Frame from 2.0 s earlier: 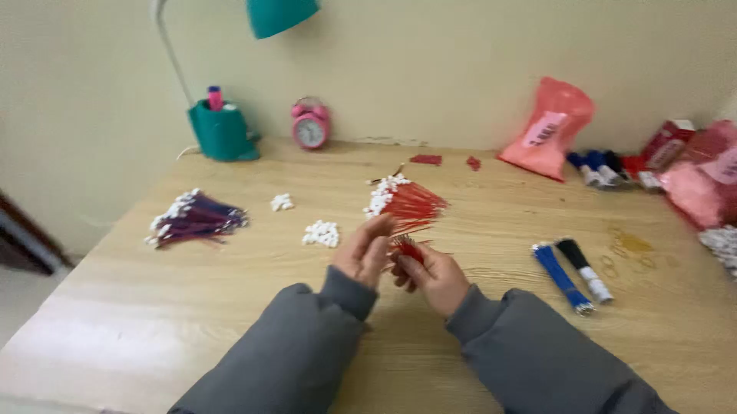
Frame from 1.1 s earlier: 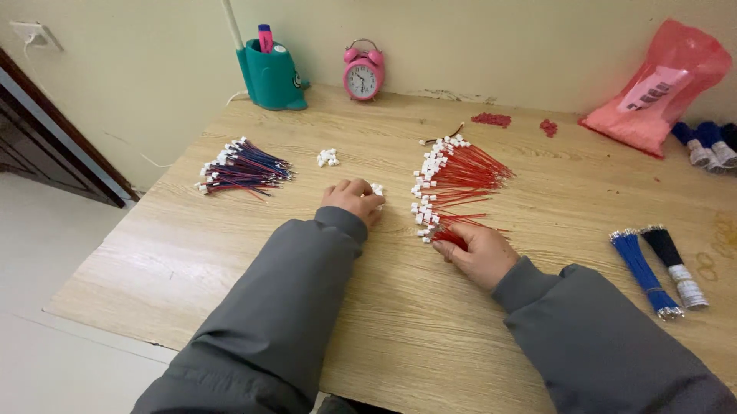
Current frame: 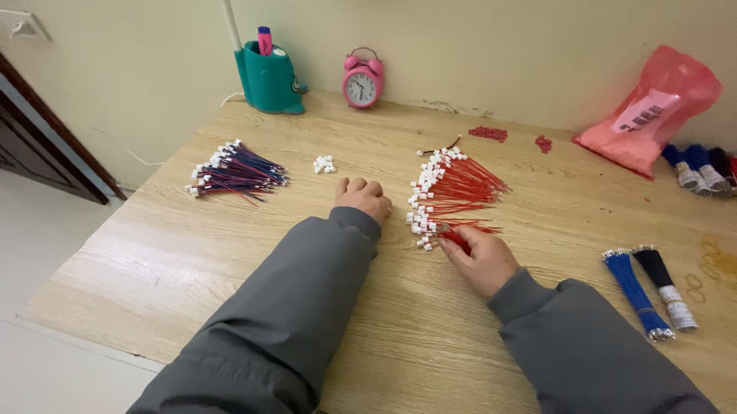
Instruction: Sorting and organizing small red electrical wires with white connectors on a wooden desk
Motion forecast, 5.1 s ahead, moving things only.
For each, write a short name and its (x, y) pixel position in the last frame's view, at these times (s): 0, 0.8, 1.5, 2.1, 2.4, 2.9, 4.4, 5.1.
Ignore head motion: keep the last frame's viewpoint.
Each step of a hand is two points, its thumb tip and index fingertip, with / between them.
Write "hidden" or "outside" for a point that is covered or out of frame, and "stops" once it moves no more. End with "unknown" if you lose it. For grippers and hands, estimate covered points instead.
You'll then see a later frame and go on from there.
bundle of red wires: (455, 238) (460, 238) (464, 232) (462, 236) (462, 236) (453, 242) (478, 228) (487, 221)
left hand: (389, 212)/(384, 206) (434, 241)/(434, 229) (426, 232)/(432, 221) (434, 243)/(434, 226) (435, 243)/(433, 224) (440, 248)/(437, 231) (384, 219)/(382, 212) (426, 226)/(421, 208)
right hand: (442, 242)/(445, 242) (446, 240)/(446, 238) (443, 233)/(443, 229) (441, 239)/(444, 237) (446, 243)/(449, 239) (440, 245)/(443, 245) (472, 227)/(465, 241) (475, 222)/(474, 228)

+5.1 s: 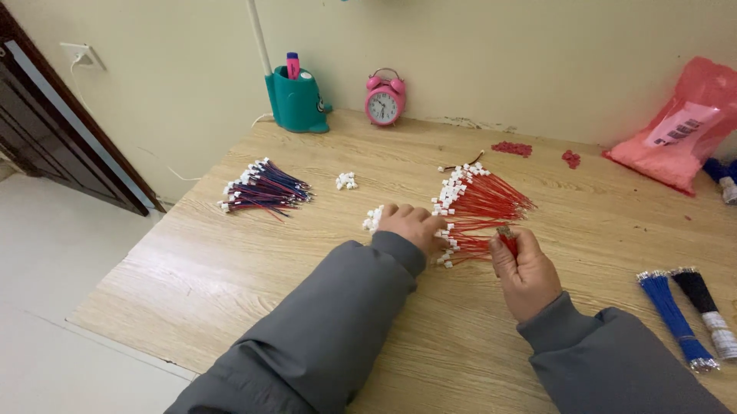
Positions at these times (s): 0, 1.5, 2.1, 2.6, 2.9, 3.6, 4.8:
bundle of red wires: (508, 240) (490, 258) (488, 261) (478, 247) stops
left hand: (446, 244)/(441, 225) (392, 236)/(388, 229) (389, 232)/(384, 225) (448, 253)/(451, 242) (447, 251)/(447, 246) (435, 247)/(442, 235) (439, 246)/(444, 241)
right hand: (495, 241)/(495, 247) (473, 255)/(474, 254) (469, 257)/(469, 257) (459, 244)/(462, 252) (453, 251)/(457, 255) (458, 250)/(459, 248) (458, 252)/(463, 253)

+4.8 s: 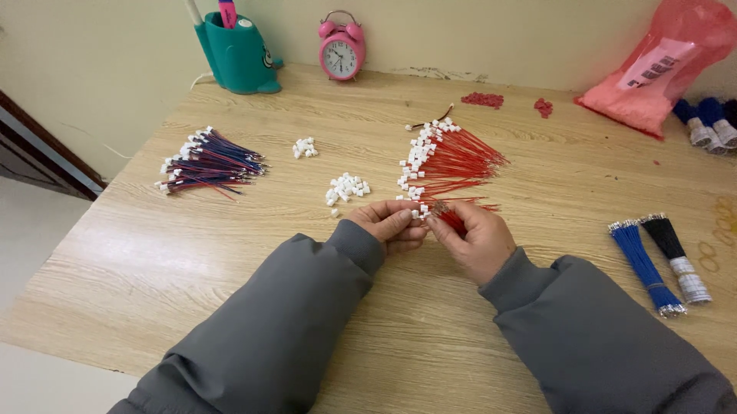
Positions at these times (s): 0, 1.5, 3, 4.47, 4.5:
left hand: (410, 214)/(416, 207) (417, 218)/(419, 213) (419, 227)/(417, 216) stops

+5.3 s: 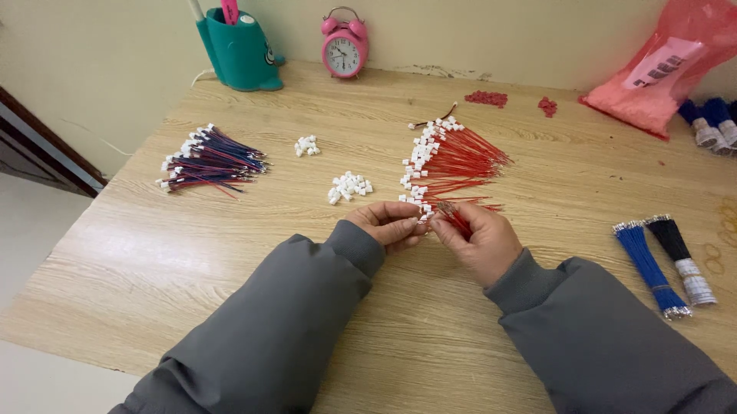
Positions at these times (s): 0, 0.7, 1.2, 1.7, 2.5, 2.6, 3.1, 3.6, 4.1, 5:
bundle of red wires: (456, 220) (453, 225) (448, 222) (495, 190) (462, 218) (460, 219) (449, 227) (451, 226) stops
small white connector: (420, 219) (422, 219) (421, 221) (409, 237) (409, 237) (409, 237) hidden hidden hidden hidden
small white connector: hidden hidden hidden hidden hidden (369, 193) (418, 224) stops
left hand: (414, 224)/(417, 211) (415, 224)/(414, 213) (417, 223)/(413, 216) (381, 205)/(384, 189) (346, 196)/(349, 188) (366, 200)/(368, 192) (418, 226)/(417, 218) (418, 224)/(417, 219) (418, 225)/(420, 217) (415, 226)/(420, 213)
right hand: (436, 223)/(439, 219) (432, 227)/(435, 218) (437, 224)/(436, 222) (484, 187)/(478, 187) (440, 210)/(442, 212) (439, 214)/(441, 215) (431, 229)/(432, 228) (433, 223)/(432, 224) (432, 224)/(434, 218) (432, 231)/(436, 228)

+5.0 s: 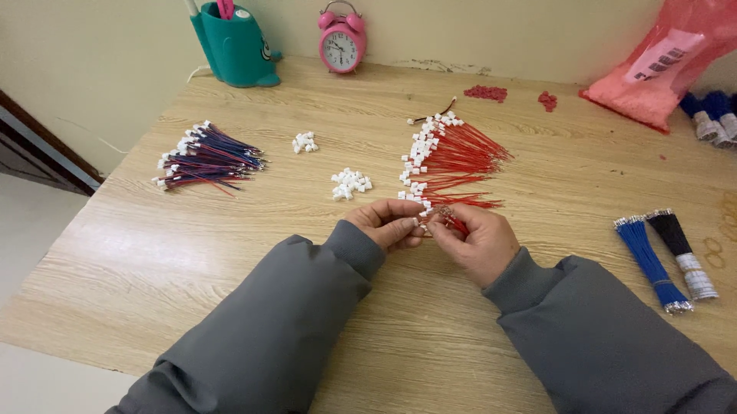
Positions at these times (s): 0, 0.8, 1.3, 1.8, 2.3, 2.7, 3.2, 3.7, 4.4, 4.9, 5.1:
bundle of red wires: (455, 222) (445, 229) (471, 209) (486, 197) (463, 209) (448, 220) (451, 222) (454, 222) (445, 231) (475, 204) (513, 183)
small white connector: (416, 221) (421, 223) (413, 224) (409, 234) (409, 234) hidden hidden hidden hidden hidden hidden
small white connector: hidden hidden hidden hidden (335, 189) (418, 219) (415, 219) (412, 220) stops
left hand: (414, 222)/(419, 208) (416, 224)/(419, 216) (412, 218)/(411, 210) (346, 199)/(332, 185) (336, 192)/(337, 183) (416, 225)/(417, 212) (416, 224)/(415, 214) (410, 223)/(412, 208) (415, 226)/(413, 214) (414, 222)/(409, 205) (412, 230)/(413, 218)
right hand: (431, 227)/(436, 223) (423, 234)/(433, 225) (450, 200)/(449, 208) (467, 190)/(468, 192) (450, 209)/(449, 213) (434, 220)/(434, 222) (430, 222)/(432, 217) (435, 226)/(434, 219) (427, 237)/(430, 224) (458, 202)/(451, 206) (487, 179)/(482, 185)

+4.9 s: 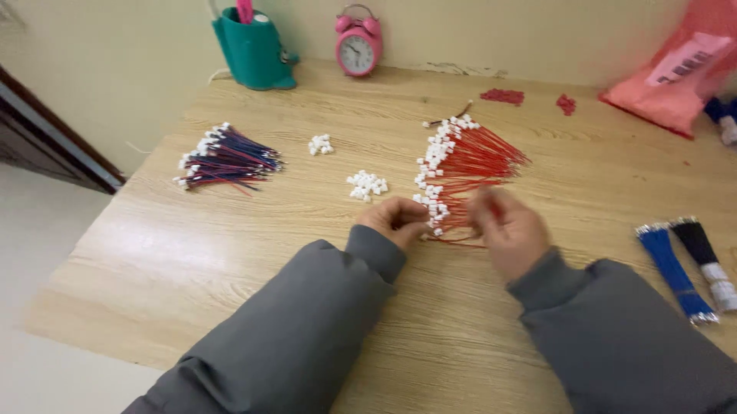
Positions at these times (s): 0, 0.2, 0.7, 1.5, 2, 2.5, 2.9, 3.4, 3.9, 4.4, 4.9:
bundle of red wires: (492, 207) (530, 186) (489, 211) (467, 229) (467, 229) (465, 231) (462, 233) (480, 219) (502, 202) (473, 221) (466, 224)
small white connector: hidden hidden hidden (432, 223) (426, 221) (430, 222) (435, 225) (436, 228) (423, 237) (423, 237) hidden
small white connector: hidden hidden hidden hidden hidden hidden hidden hidden hidden (372, 193) (430, 220)
left hand: (428, 225)/(423, 208) (426, 233)/(427, 220) (353, 198)/(347, 186) (430, 227)/(430, 215) (423, 222)/(427, 211) (426, 224)/(430, 214) (429, 229)/(431, 219) (430, 228)/(431, 218) (364, 201)/(363, 192) (372, 200)/(369, 192) (428, 223)/(427, 218)
right hand: (474, 205)/(466, 209) (504, 182)/(499, 188) (475, 206)/(472, 202) (443, 225)/(445, 223) (448, 232)/(451, 228) (441, 233)/(449, 232) (443, 233)/(449, 233) (459, 205)/(460, 215) (491, 195)/(486, 199) (456, 219)/(457, 223) (450, 224)/(446, 216)

